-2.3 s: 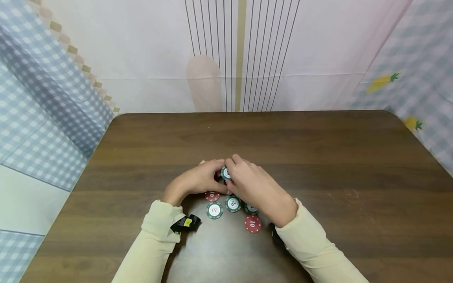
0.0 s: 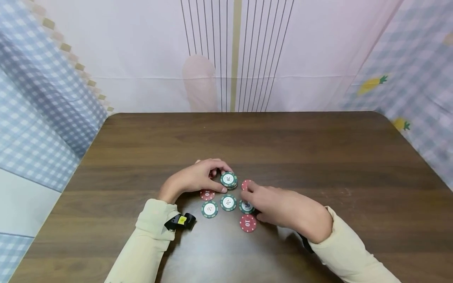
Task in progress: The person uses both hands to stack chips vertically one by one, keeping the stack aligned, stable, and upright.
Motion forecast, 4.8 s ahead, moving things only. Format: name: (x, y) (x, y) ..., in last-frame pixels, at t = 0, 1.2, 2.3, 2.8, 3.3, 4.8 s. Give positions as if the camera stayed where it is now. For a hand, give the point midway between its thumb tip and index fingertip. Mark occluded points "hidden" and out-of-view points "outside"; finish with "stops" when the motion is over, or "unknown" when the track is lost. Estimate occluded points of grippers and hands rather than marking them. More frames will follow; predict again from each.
green poker chip marked 20: (246, 206) (239, 210) (238, 201) (239, 187) (227, 178) (228, 179)
right hand: (254, 208) (240, 211) (241, 199) (243, 188) (230, 179) (249, 190)

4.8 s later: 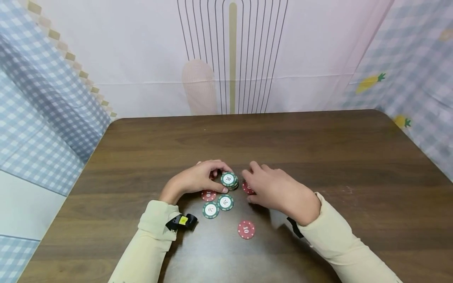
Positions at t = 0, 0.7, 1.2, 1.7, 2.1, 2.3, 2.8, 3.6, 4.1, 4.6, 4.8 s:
red poker chip marked 10: (248, 187) (245, 188) (245, 190) (245, 187) (245, 185) (239, 177) (230, 177) (224, 180) stops
right hand: (248, 190) (252, 190) (249, 191) (253, 191) (251, 185) (245, 179) (234, 178) (230, 179) stops

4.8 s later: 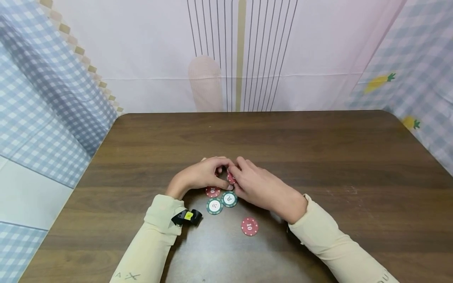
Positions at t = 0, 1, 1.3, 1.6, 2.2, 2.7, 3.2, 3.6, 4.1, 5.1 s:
left hand: (235, 179) (237, 180) (236, 179) (230, 174) (222, 172) (220, 173) (220, 173) (219, 173) stops

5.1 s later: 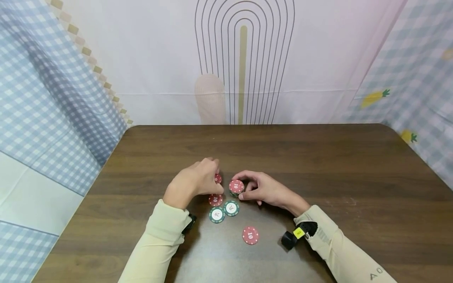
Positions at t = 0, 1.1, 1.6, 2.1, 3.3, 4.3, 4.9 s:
red poker chip marked 10: (217, 178) (237, 185) stops
red poker chip marked 10: (216, 200) (216, 200) (216, 200) (216, 200) (218, 200) (219, 193) (217, 185)
left hand: (219, 182) (240, 188) (240, 190) (238, 183) (215, 199) (218, 195) (218, 193)

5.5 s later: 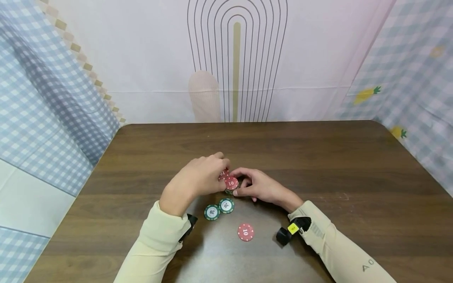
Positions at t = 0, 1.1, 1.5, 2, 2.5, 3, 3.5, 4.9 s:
red poker chip marked 10: (224, 175) (233, 184) stops
green poker chip marked 20: (226, 205) (226, 205) (226, 205) (226, 205) (226, 205) (228, 199) (229, 196) (234, 186)
left hand: (228, 179) (234, 186) (233, 181) (227, 186) (230, 201) (228, 202) (227, 198) (235, 183)

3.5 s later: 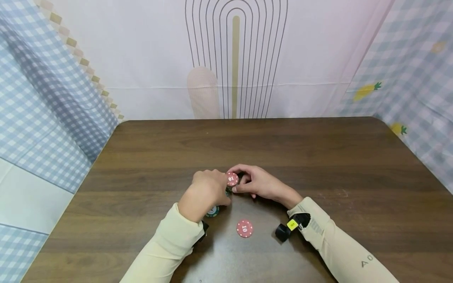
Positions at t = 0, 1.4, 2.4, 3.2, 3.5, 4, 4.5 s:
green poker chip marked 20: (229, 193) (233, 183) (236, 182) (230, 178) stops
left hand: (226, 195) (234, 180) (236, 183) (226, 194) (221, 209) (218, 211) (213, 208)

